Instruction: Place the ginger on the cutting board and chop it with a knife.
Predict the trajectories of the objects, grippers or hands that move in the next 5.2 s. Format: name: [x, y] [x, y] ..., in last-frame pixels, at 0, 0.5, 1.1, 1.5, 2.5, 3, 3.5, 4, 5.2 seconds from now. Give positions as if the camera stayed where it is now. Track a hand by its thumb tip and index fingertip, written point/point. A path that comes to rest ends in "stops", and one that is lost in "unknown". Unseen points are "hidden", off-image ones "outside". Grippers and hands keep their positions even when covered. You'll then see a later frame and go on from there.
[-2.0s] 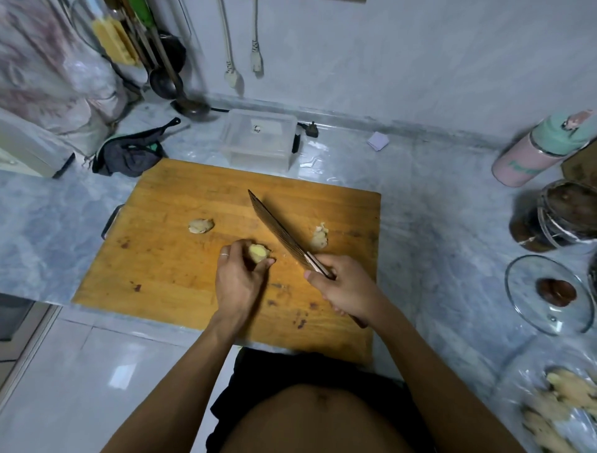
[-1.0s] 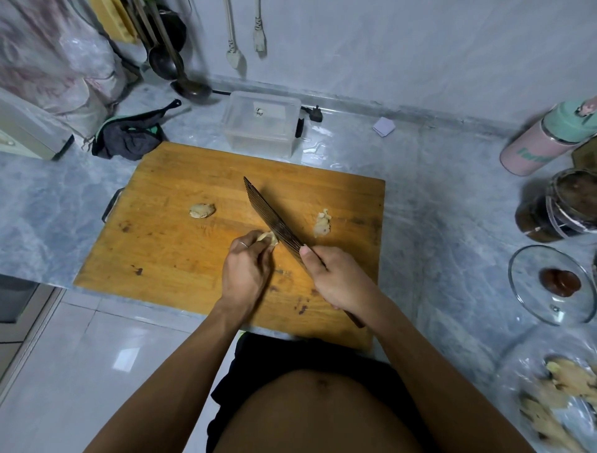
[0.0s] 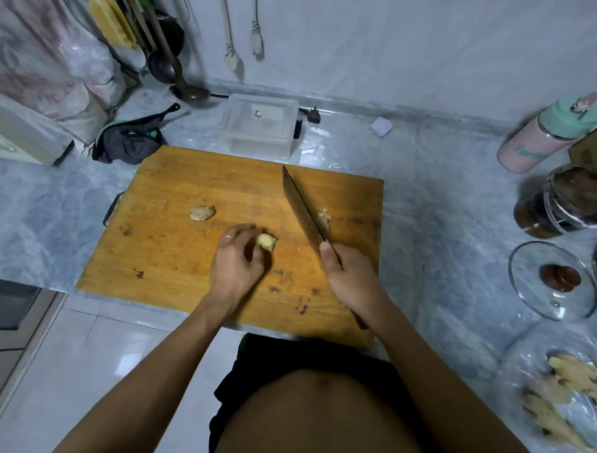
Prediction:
kitchen cleaver: [311, 227] [303, 230] [289, 235] [286, 235] [284, 230] [305, 230] [322, 230] [282, 222] [213, 192]
angular ginger chunk: [267, 242] [271, 236] [270, 234] [267, 233] [267, 234] [268, 235] [267, 235] [237, 230] [169, 194]
left hand: [257, 249]/[261, 232] [272, 246]/[267, 226] [269, 242]/[269, 234] [270, 238]/[270, 235] [266, 243]/[268, 233] [260, 243]/[265, 230] [258, 244]/[265, 230] [239, 239]/[234, 225] [155, 195]/[157, 204]
right hand: [322, 239]/[324, 269] [317, 241]/[326, 273] [306, 247]/[314, 278] [302, 248]/[313, 279] [299, 246]/[305, 272] [318, 242]/[321, 273] [335, 242]/[335, 273] [298, 232]/[309, 262] [225, 205]/[233, 233]

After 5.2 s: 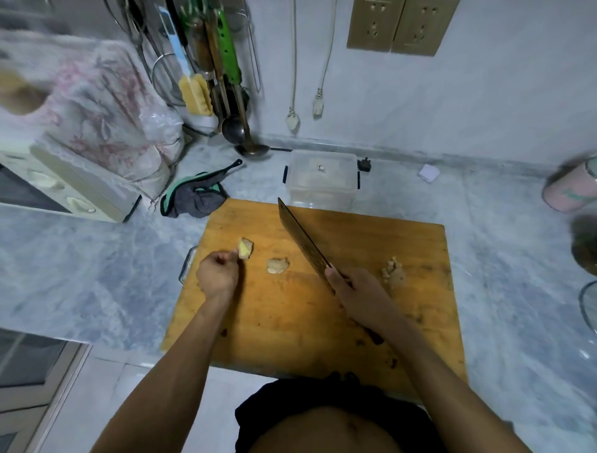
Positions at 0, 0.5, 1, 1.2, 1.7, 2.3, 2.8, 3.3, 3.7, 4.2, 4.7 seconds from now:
kitchen cleaver: [312, 252] [319, 267] [326, 292] [326, 293] [328, 298] [326, 300] [318, 297] [312, 292] [307, 288] [342, 291] [379, 294]
oblong ginger piece: [277, 265] [274, 264] [274, 282] [273, 281] [299, 287] [300, 289] [300, 287] [299, 289] [297, 289] [325, 289] [317, 291]
left hand: [233, 250]/[234, 259] [274, 271]/[272, 261] [263, 286]/[268, 282] [276, 279]/[271, 273] [300, 293]/[294, 279] [295, 298]/[296, 282] [298, 302]/[296, 290] [298, 302]/[298, 291] [295, 304]/[298, 294] [319, 302]/[325, 287] [314, 303]/[317, 285]
right hand: [326, 266]/[333, 292] [335, 281]/[345, 310] [342, 308]/[352, 335] [341, 308]/[352, 337] [345, 311]/[349, 342] [342, 312]/[351, 345] [337, 316]/[349, 345] [329, 313]/[342, 341] [322, 314]/[326, 340] [357, 313]/[351, 336] [392, 311]/[391, 344]

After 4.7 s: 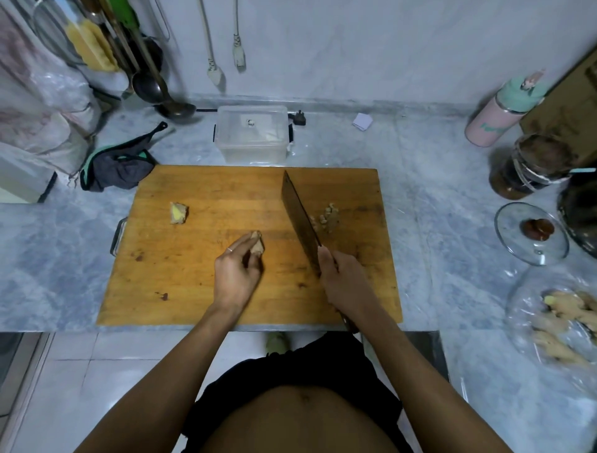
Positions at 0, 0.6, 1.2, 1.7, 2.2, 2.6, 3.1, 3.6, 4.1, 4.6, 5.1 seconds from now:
kitchen cleaver: [306, 232] [289, 237] [262, 247] [259, 247] [255, 245] [252, 242] [250, 241] [249, 240] [246, 240] [288, 230] [302, 231]
oblong ginger piece: [257, 244] [255, 246] [244, 245] [245, 244] [245, 246] [244, 244] [244, 244] [244, 244] [243, 245] [234, 244] [257, 245]
left hand: [253, 256]/[255, 237] [260, 256]/[253, 241] [247, 258]/[242, 245] [250, 256]/[245, 248] [249, 256]/[247, 253] [248, 255]/[245, 254] [248, 256]/[245, 256] [247, 255]/[245, 256] [246, 256]/[246, 254] [241, 247]/[235, 245] [260, 249]/[250, 231]
right hand: [320, 246]/[321, 276] [304, 249]/[310, 279] [282, 259]/[289, 288] [279, 258]/[287, 289] [275, 261]/[289, 288] [273, 260]/[287, 283] [269, 257]/[284, 282] [268, 254]/[283, 278] [265, 260]/[271, 281] [301, 246]/[306, 275] [318, 244]/[320, 273]

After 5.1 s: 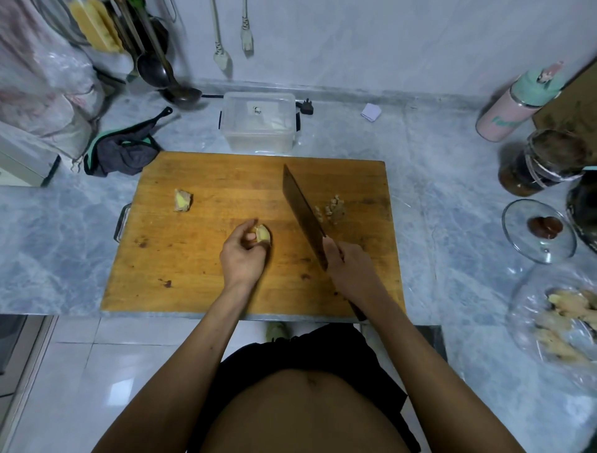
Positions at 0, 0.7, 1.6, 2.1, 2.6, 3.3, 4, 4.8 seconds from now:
kitchen cleaver: [309, 222] [281, 231] [272, 236] [268, 234] [267, 234] [265, 233] [271, 229] [309, 234]
left hand: [265, 239]/[255, 220] [265, 248]/[266, 240] [265, 247]/[265, 245] [264, 248]/[264, 245] [263, 247]/[263, 243] [262, 247]/[264, 244] [263, 247]/[262, 242] [265, 253]/[259, 236]
right hand: [325, 236]/[326, 265] [299, 246]/[304, 277] [292, 254]/[300, 283] [288, 255]/[292, 281] [287, 258]/[292, 281] [284, 256]/[290, 279] [289, 249]/[289, 274] [324, 248]/[325, 276]

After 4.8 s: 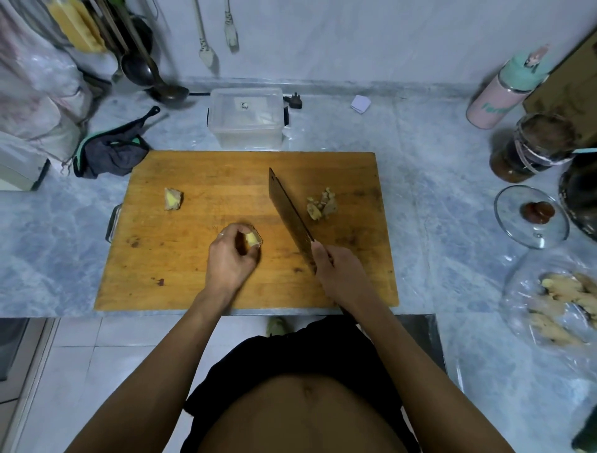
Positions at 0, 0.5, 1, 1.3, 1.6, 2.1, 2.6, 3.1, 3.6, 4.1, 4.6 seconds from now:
kitchen cleaver: [298, 227] [279, 231] [270, 231] [262, 234] [256, 239] [252, 235] [243, 232] [238, 230] [289, 220] [301, 224] [312, 241]
left hand: [256, 248]/[249, 231] [255, 251]/[246, 243] [238, 247]/[241, 246] [245, 248]/[238, 240] [247, 239]/[243, 234] [243, 238]/[243, 235] [239, 242]/[240, 235] [237, 244]/[240, 236] [239, 240]/[241, 234] [247, 192]/[249, 184] [311, 211]/[313, 206]
right hand: [313, 240]/[314, 268] [297, 247]/[298, 275] [289, 247]/[297, 276] [282, 252]/[290, 280] [277, 257]/[289, 284] [273, 253]/[283, 280] [264, 254]/[270, 276] [258, 253]/[262, 272] [307, 237]/[308, 265] [311, 247]/[321, 231] [330, 265]/[330, 236]

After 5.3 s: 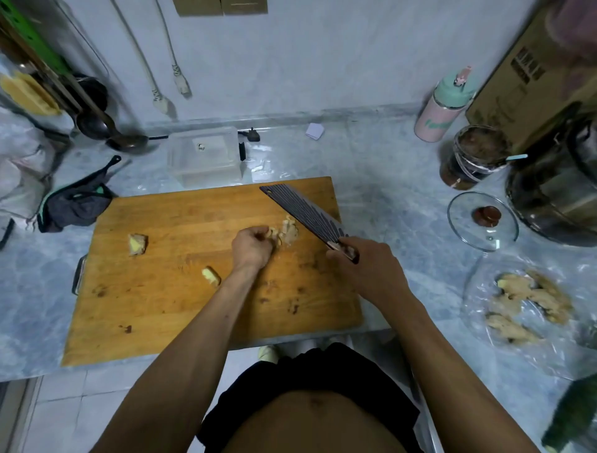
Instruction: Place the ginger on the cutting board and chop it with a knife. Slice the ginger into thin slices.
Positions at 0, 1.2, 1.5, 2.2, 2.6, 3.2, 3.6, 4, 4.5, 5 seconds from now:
kitchen cleaver: [314, 219] [219, 240] [204, 247] [190, 246] [182, 251] [180, 254] [185, 257] [193, 260] [266, 250] [233, 258]
oblong ginger piece: [211, 276] [189, 271] [187, 270] [185, 262] [185, 260] [186, 258] [186, 259] [188, 260] [213, 265] [213, 273]
left hand: [274, 237]/[269, 231] [197, 278]/[185, 263] [189, 271]/[181, 260] [183, 269]/[184, 257] [186, 269]/[187, 259] [186, 272]/[188, 261] [184, 274]/[188, 260] [184, 272]/[190, 260] [213, 271]/[211, 260] [200, 284]/[224, 266]
right hand: [329, 247]/[333, 244] [244, 251]/[243, 263] [228, 256]/[228, 266] [210, 257]/[219, 275] [207, 261]/[227, 281] [203, 267]/[219, 285] [210, 271]/[230, 288] [217, 275]/[231, 294] [279, 262]/[283, 288] [248, 268]/[258, 289]

